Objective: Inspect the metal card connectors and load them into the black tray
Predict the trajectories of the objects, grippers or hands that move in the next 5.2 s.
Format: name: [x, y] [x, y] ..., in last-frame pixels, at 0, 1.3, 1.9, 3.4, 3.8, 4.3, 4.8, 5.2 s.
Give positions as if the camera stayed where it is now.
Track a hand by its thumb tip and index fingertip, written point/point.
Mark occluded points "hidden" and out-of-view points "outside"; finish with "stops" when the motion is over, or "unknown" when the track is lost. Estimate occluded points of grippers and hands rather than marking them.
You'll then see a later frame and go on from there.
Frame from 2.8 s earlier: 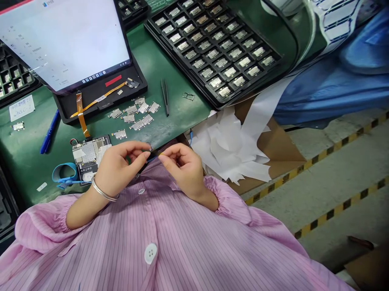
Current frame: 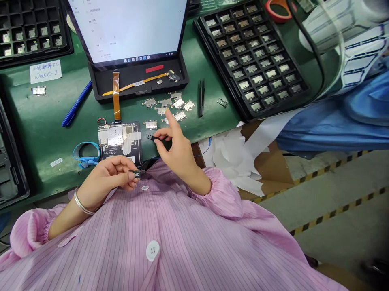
black SIM tray: [153, 138] [143, 144] stops
piece of yellow tape: [167, 111] [148, 130] [144, 134] [147, 133] [147, 132] [150, 131] [148, 132] [145, 136]
left hand: [139, 173]/[135, 170] [141, 183]/[139, 172] [143, 185]/[133, 176] [136, 180]/[135, 178] [138, 180]/[134, 177] [142, 185]/[140, 175] [140, 178]/[137, 175] [142, 184]/[139, 175]
right hand: [159, 140]/[163, 110] [143, 173]/[147, 134] [141, 174]/[144, 139] [142, 178]/[142, 140] [142, 179]/[143, 138] [142, 175]/[147, 136] [140, 176]/[146, 137] [141, 176]/[145, 141]

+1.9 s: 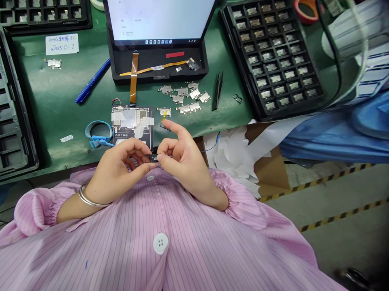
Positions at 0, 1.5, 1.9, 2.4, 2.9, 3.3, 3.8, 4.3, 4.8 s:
left hand: [158, 167]/[148, 157] [150, 163]/[149, 161] [152, 162]/[148, 159] [156, 167]/[155, 157] [156, 160]/[151, 157] [156, 167]/[153, 158] [154, 163]/[151, 159] [153, 160]/[148, 158] [152, 167]/[152, 159]
right hand: [158, 156]/[162, 122] [156, 161]/[165, 119] [155, 162]/[164, 119] [157, 157]/[166, 120] [155, 158]/[165, 120] [155, 158]/[160, 126] [154, 162]/[162, 121] stops

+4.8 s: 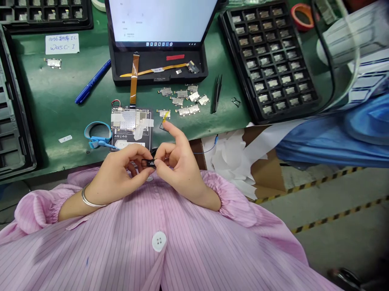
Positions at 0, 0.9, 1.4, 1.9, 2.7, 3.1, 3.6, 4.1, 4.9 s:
piece of yellow tape: [165, 117] [163, 119] [165, 120] [160, 160] [155, 167] [155, 167] [155, 167] [154, 167] [159, 129]
left hand: [151, 169]/[151, 160] [149, 167]/[149, 162] [147, 168]/[145, 162] [146, 168]/[146, 163] [145, 167]/[148, 167] [147, 168]/[148, 167] [149, 171]/[148, 167] stops
right hand: [153, 163]/[162, 122] [153, 162]/[160, 124] [165, 151]/[167, 129] [162, 159]/[170, 162] [156, 166]/[163, 167] [155, 166]/[163, 167] [156, 166]/[163, 167] [155, 165]/[163, 167] [151, 162]/[160, 134]

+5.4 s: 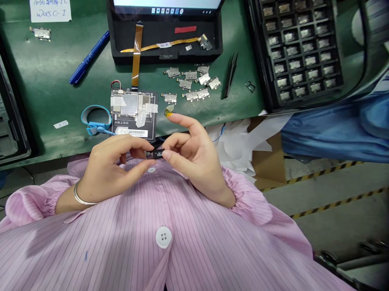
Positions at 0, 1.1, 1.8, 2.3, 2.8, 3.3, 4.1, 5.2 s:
piece of yellow tape: [168, 113] [166, 154] [161, 160] stops
right hand: [158, 150]/[169, 117] [167, 152]/[176, 156] [162, 157]/[173, 160] stops

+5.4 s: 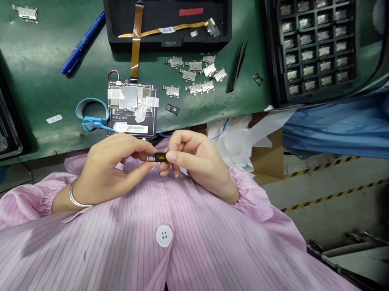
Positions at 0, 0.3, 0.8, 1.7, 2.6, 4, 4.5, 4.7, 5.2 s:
piece of yellow tape: [163, 157] [163, 157] [163, 157] [163, 157] [162, 157] [176, 157] [171, 155] [169, 155] [165, 153]
left hand: [153, 162]/[156, 155] [154, 161]/[157, 155] [153, 161]/[157, 156] [153, 159]/[156, 155] [154, 160]/[159, 157] [157, 163]/[162, 167] [158, 164]/[164, 162] [154, 158]/[158, 157] [154, 156]/[153, 156]
right hand: [161, 156]/[173, 156] [160, 157]/[173, 156] [160, 157]/[173, 157] [161, 157]/[173, 156] [160, 157]/[174, 156] [158, 166]/[169, 161] [162, 160]/[167, 161] [160, 156]/[164, 158] [161, 158]/[164, 151]

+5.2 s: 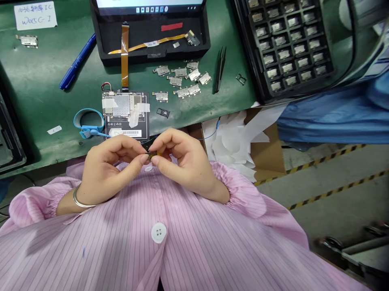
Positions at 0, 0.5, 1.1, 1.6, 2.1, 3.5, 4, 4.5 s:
black SIM tray with memory card: [151, 156] [150, 156] [148, 155] [145, 156] [144, 157] [144, 154] [143, 154] [146, 155]
right hand: [153, 158]/[154, 152] [150, 154]/[157, 150] [149, 167]/[151, 151] [147, 165]/[147, 152] [146, 167]/[148, 153] [145, 164]/[150, 153] stops

